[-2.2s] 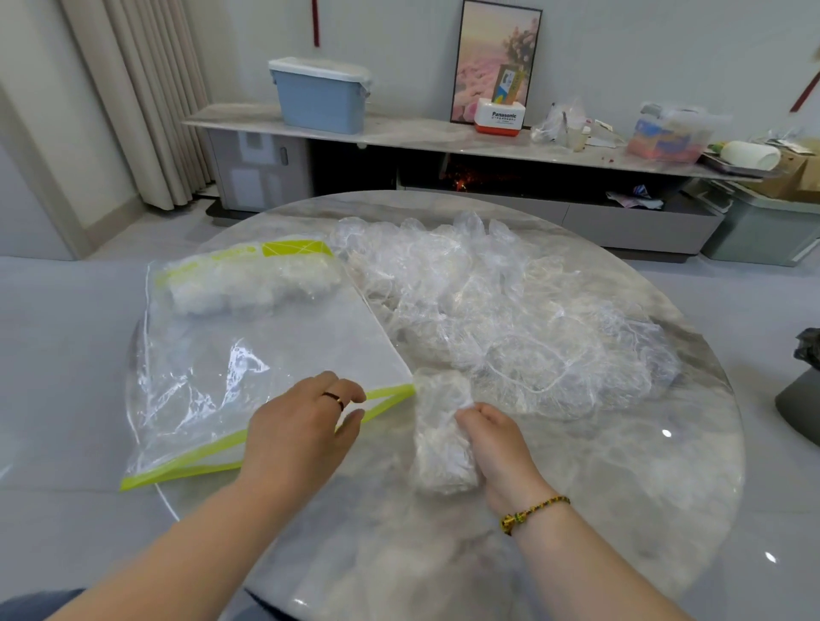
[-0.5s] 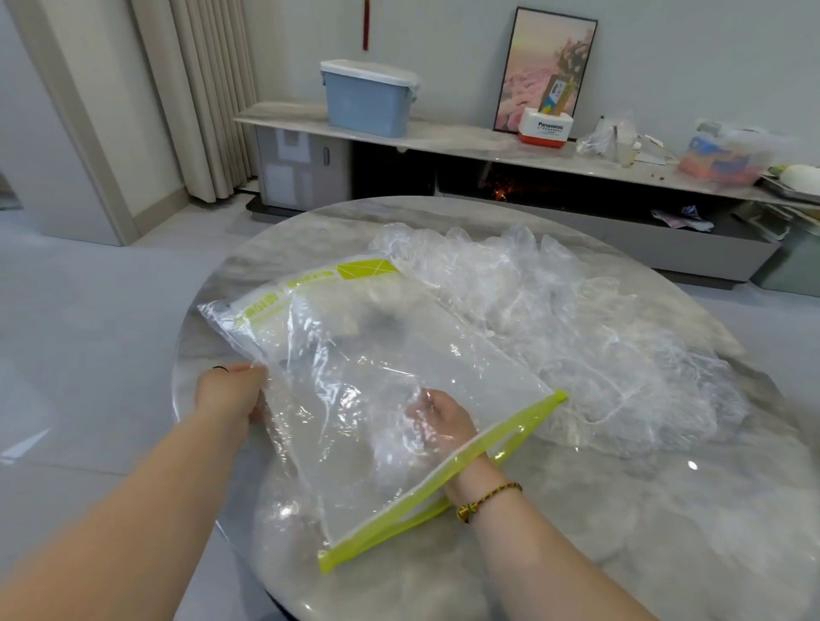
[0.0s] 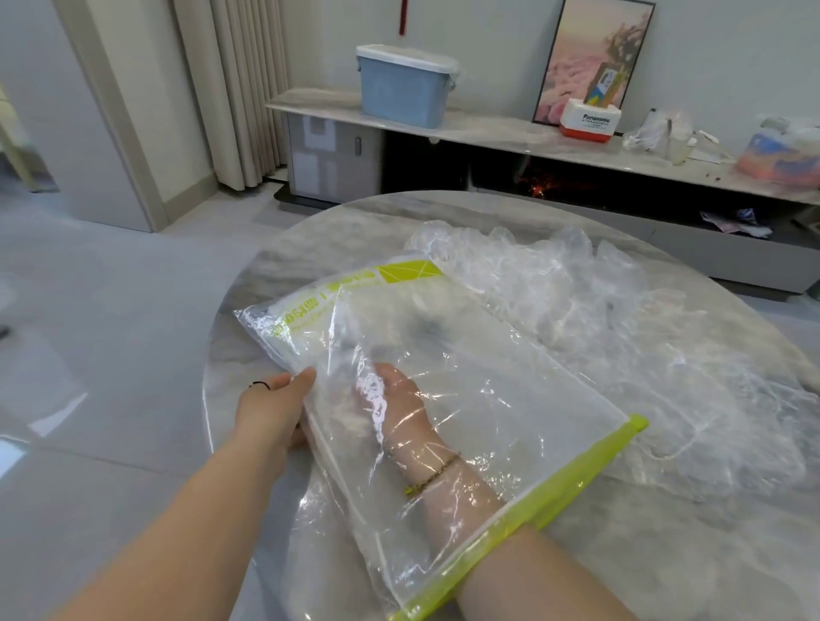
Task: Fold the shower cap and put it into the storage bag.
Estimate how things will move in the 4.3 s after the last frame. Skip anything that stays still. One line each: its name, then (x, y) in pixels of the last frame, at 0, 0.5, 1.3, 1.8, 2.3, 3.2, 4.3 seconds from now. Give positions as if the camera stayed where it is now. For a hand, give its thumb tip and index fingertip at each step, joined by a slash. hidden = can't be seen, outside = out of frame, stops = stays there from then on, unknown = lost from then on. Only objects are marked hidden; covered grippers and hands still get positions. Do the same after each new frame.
clear storage bag with green zipper: (429, 416) (428, 418) (437, 413) (416, 387) (389, 373) stops
clear shower cap: (397, 441) (340, 407) (365, 380) stops
clear shower cap: (754, 478) (754, 478) (754, 478) (722, 462) (727, 547) outside outside
left hand: (314, 369)/(314, 378) (338, 396)/(329, 390) (490, 471)/(444, 364) (434, 535)/(440, 479) (461, 490)/(465, 402) (536, 600)/(501, 603) (529, 494)/(529, 529)

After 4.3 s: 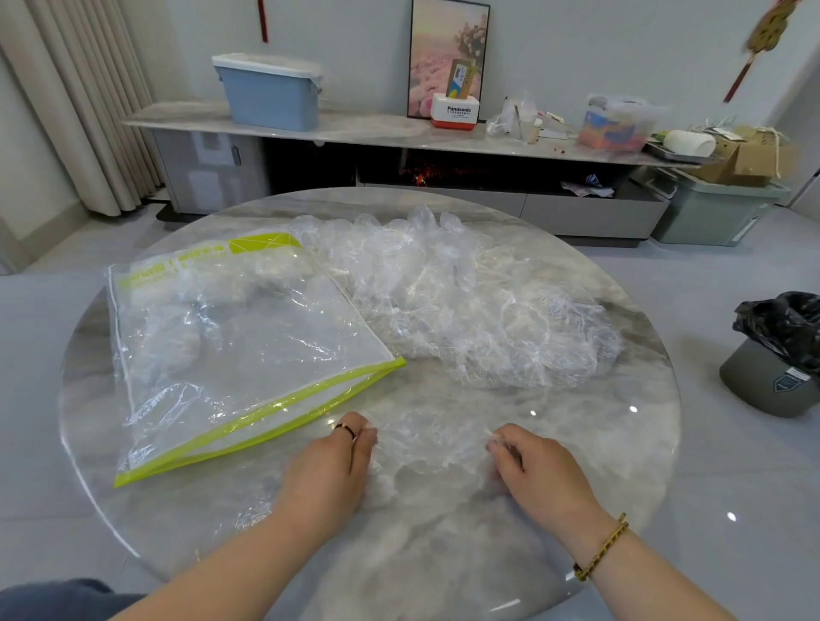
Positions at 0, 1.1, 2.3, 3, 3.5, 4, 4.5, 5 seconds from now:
clear shower cap: (432, 458) (416, 449) (418, 449) (423, 435) (417, 429) (417, 420) (410, 436) (428, 438)
left hand: (365, 422)/(361, 446) (399, 465)/(398, 474) (416, 541)/(429, 475) (398, 432)/(393, 393) (394, 455)/(407, 458) (378, 460)/(391, 444) (375, 410)/(342, 444) (410, 433)/(400, 470)
right hand: (485, 432)/(493, 457) (444, 469)/(428, 447) (452, 484)/(429, 470) (451, 433)/(461, 414) (427, 493)/(417, 455) (450, 452)/(430, 439) (441, 412)/(441, 433) (445, 421)/(431, 396)

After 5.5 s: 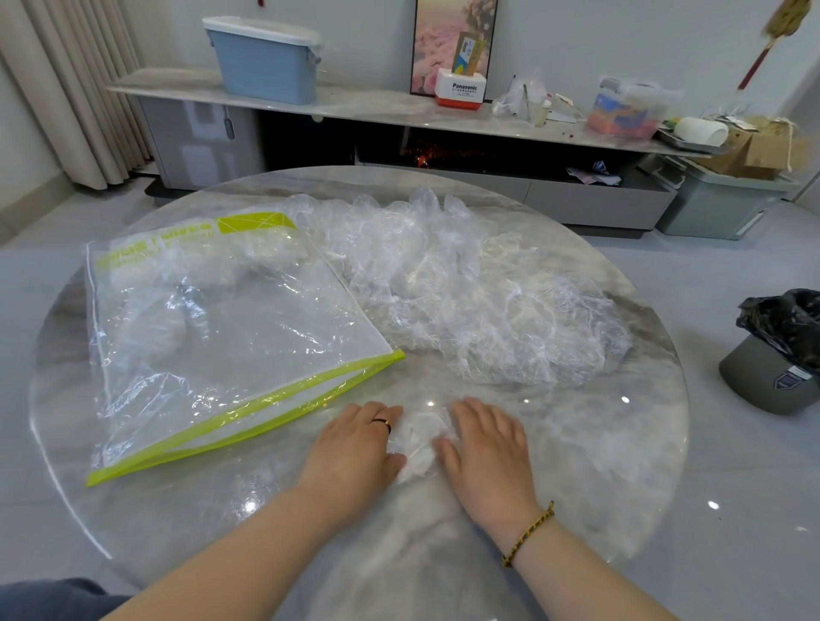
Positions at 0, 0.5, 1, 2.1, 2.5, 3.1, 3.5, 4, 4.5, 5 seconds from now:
clear storage bag with green zipper: (227, 337) (227, 337) (227, 337) (233, 361) (250, 362) (249, 364) (245, 356) (231, 350) (215, 338) (218, 342)
clear shower cap: (420, 442) (402, 402) (383, 424) (194, 383) (190, 336) (163, 330) (187, 336) stops
clear shower cap: hidden hidden hidden hidden hidden hidden hidden (473, 337) (464, 338) (476, 358)
left hand: (406, 433)/(408, 384) (388, 403)/(385, 413) (278, 443)/(250, 402) (65, 337)/(49, 326) (108, 360)/(112, 366) (142, 354)/(132, 365) (146, 330)/(86, 295) (302, 495)/(311, 398) (319, 402)/(313, 375) (353, 478)/(355, 458)
right hand: (436, 445)/(443, 444) (423, 403)/(420, 399) (393, 401)/(397, 412) (250, 362)/(244, 371) (249, 326)/(235, 332) (187, 317)/(189, 302) (317, 397)/(302, 376) (479, 359)/(494, 328) (500, 357)/(485, 363) (518, 377)/(518, 375)

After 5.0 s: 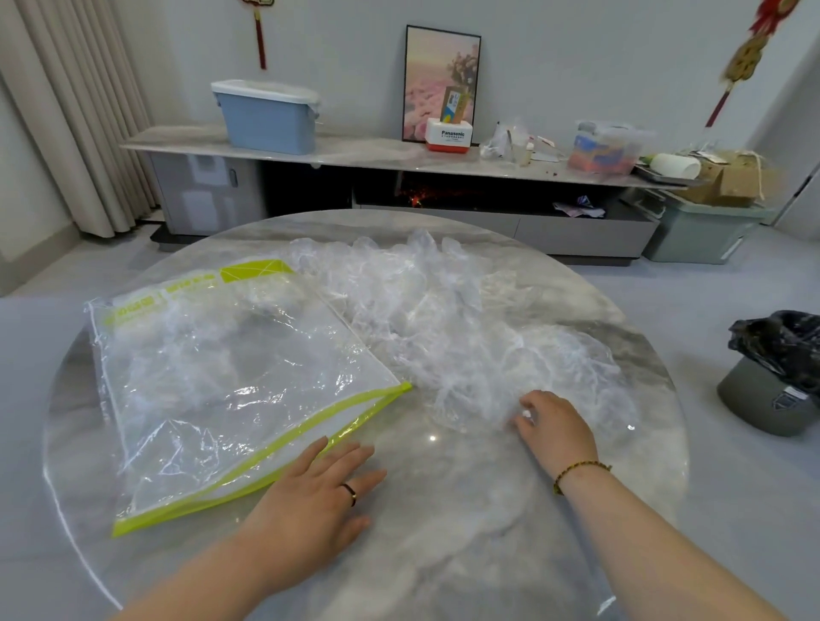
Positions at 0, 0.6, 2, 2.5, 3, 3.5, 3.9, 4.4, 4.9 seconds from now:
clear shower cap: (477, 391) (420, 479) (406, 515) (386, 521) (390, 522) (377, 529) (383, 496) (388, 474) (383, 476)
left hand: (362, 517)/(363, 496) (388, 502)/(396, 417) (343, 484)/(356, 451) (391, 517)/(364, 535) (347, 487)/(341, 509) (366, 500)/(340, 517) outside/(395, 523) (368, 470)/(356, 443) (373, 452)/(369, 455)
right hand: (519, 409)/(518, 406) (426, 506)/(414, 521) (469, 468)/(458, 455) (386, 519)/(399, 545) (441, 527)/(430, 544) outside/(394, 573) (410, 538)/(410, 556) (425, 471)/(431, 445) (401, 522)/(383, 500)

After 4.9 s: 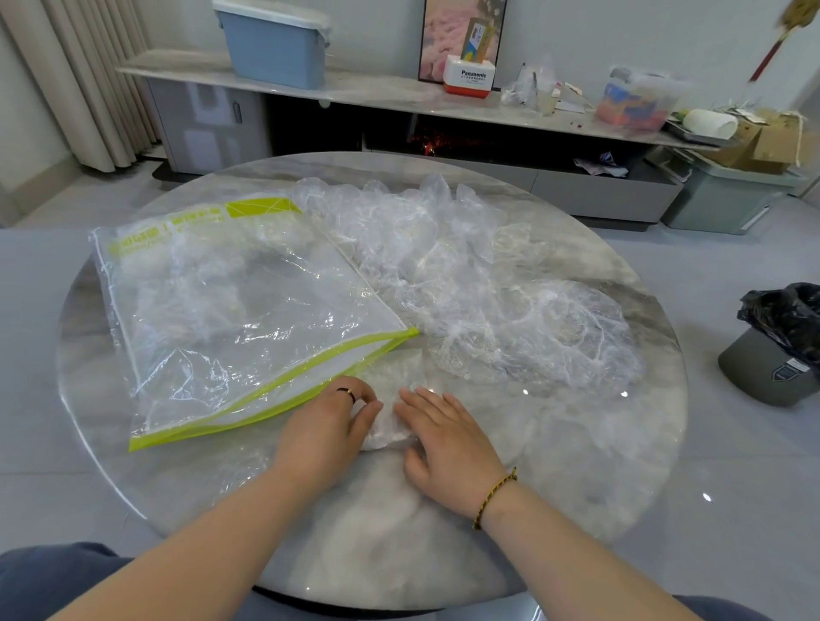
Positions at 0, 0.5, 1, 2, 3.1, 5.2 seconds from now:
clear storage bag with green zipper: (243, 312) (243, 312) (243, 312) (243, 312) (238, 307) (301, 346)
clear shower cap: (388, 412) (395, 417) (414, 418) (396, 455) (362, 408) (178, 253)
left hand: (379, 389)/(375, 392) (357, 435)/(367, 448) (403, 407)/(398, 394) (385, 431)/(382, 397) (259, 382)/(262, 398) (136, 296)/(133, 298)
right hand: (404, 454)/(387, 435) (421, 449)/(406, 418) (423, 400)/(427, 385) (414, 425)/(436, 433) (379, 386)/(403, 399) (197, 250)/(197, 250)

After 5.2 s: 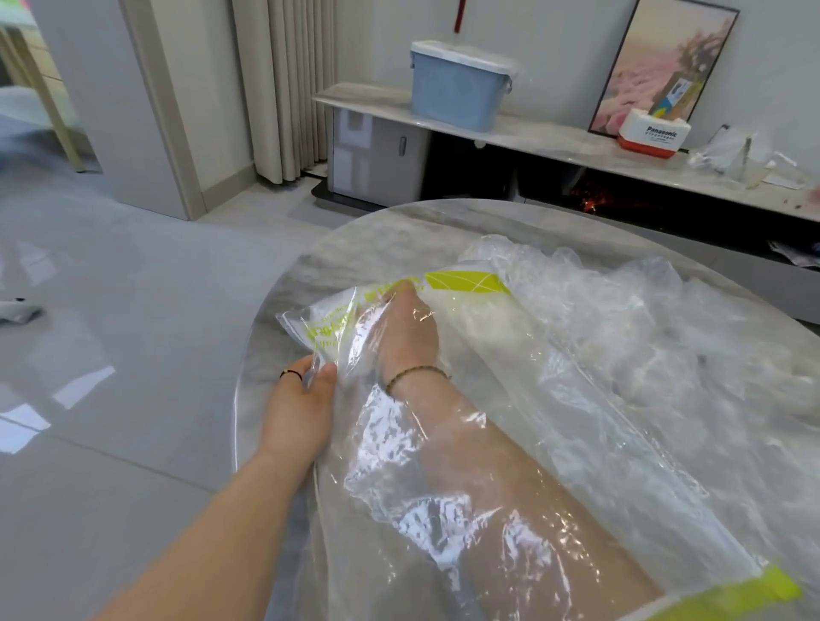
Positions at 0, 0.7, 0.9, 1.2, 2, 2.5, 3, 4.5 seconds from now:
clear storage bag with green zipper: (480, 455) (466, 460) (474, 473) (507, 502) (442, 430) (467, 444) stops
clear shower cap: (382, 320) (439, 344) stops
left hand: (323, 356)/(313, 349) (316, 348)/(301, 334) (379, 355)/(340, 314) outside/(582, 522) (486, 536)/(476, 494) outside/(601, 587) outside outside
right hand: (385, 308)/(392, 313) (486, 426)/(472, 378) (562, 544)/(540, 486) outside/(738, 586) outside outside/(789, 556) outside outside

